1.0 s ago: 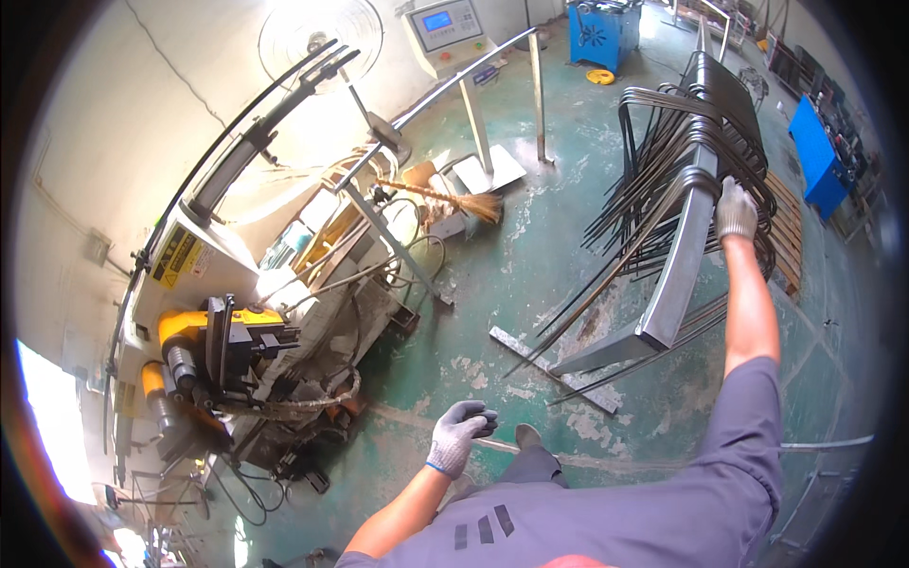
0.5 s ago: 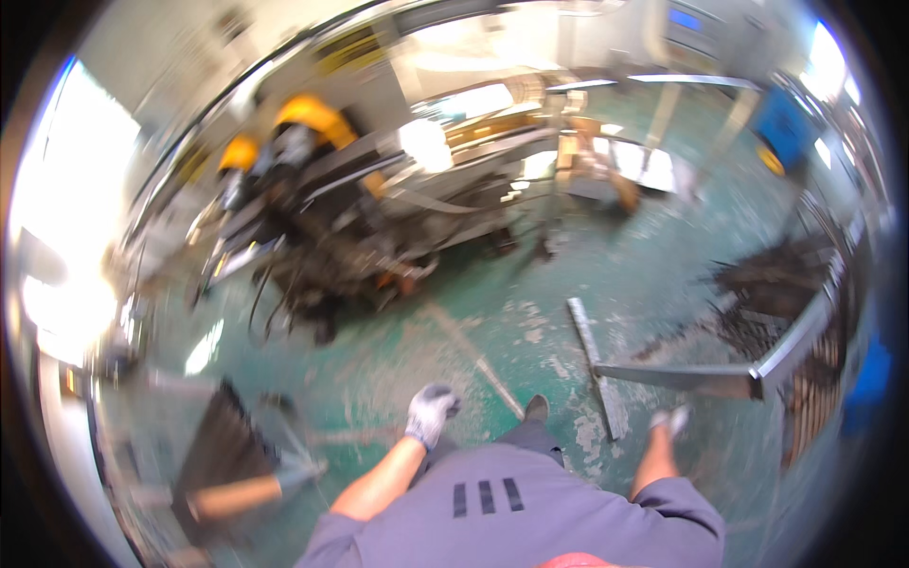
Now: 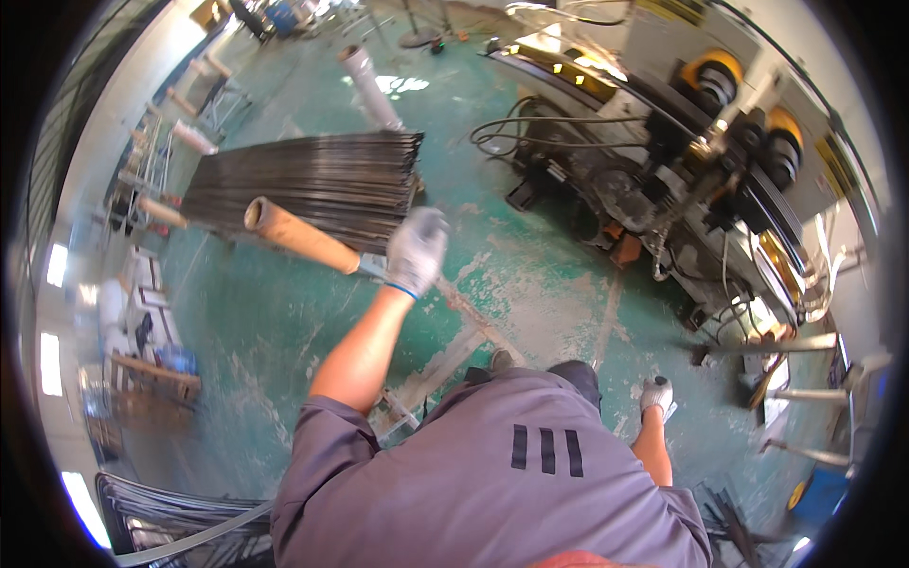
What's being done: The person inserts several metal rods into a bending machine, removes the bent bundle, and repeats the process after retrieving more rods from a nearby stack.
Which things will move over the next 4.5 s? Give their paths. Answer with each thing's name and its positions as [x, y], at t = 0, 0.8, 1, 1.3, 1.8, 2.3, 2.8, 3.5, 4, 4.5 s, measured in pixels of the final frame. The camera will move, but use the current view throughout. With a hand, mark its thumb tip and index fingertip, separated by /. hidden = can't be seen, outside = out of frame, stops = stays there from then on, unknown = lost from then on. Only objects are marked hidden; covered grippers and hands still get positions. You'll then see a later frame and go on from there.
bundle of straight metal rods: hidden hidden hidden [302, 187] [308, 180] [329, 157] [413, 197] [545, 112] [623, 102] [651, 105]
left hand: [440, 233]/[443, 222] [259, 205]/[253, 209] [260, 207]/[254, 208] [259, 201]/[254, 201] [260, 202]/[254, 204] [352, 187]/[357, 192] [366, 176]/[367, 180] [501, 49]/[505, 47] [511, 21]/[516, 21] [565, 47]/[573, 52]
right hand: [646, 379]/[654, 379] [386, 200]/[396, 168] [372, 209]/[386, 177] [381, 207]/[388, 200] [374, 187]/[382, 190] [434, 171]/[455, 172] [582, 239]/[586, 239] [667, 219]/[666, 217] [737, 212]/[732, 213] [705, 155]/[714, 156]

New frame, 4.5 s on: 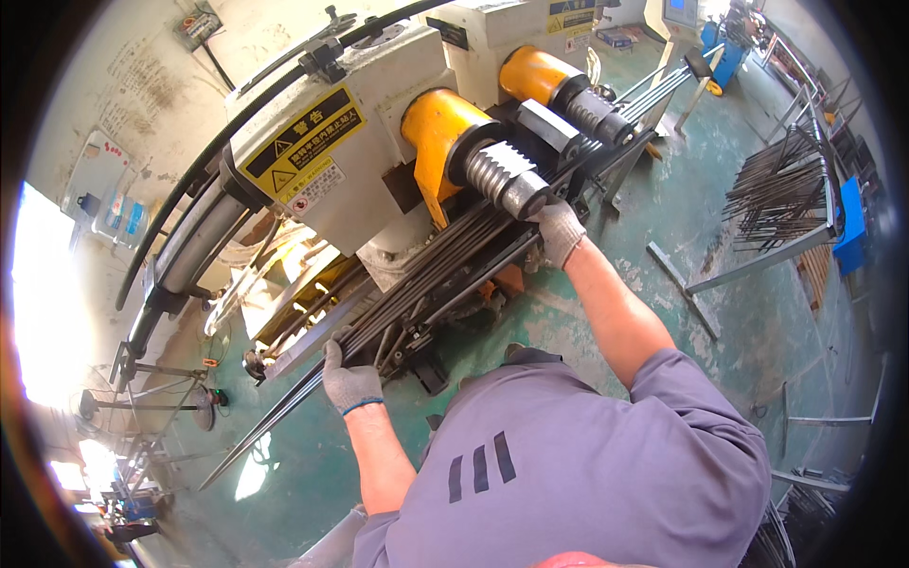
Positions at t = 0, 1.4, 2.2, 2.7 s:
bundle of straight metal rods: [447, 258] [455, 258] [419, 285] [387, 309]
left hand: [326, 342]/[334, 333] [353, 310]/[364, 299] [219, 458]/[224, 445] [218, 450]/[221, 433]
right hand: [526, 209]/[522, 192] [541, 244]/[535, 256] [585, 332]/[585, 341] [570, 328]/[571, 339]

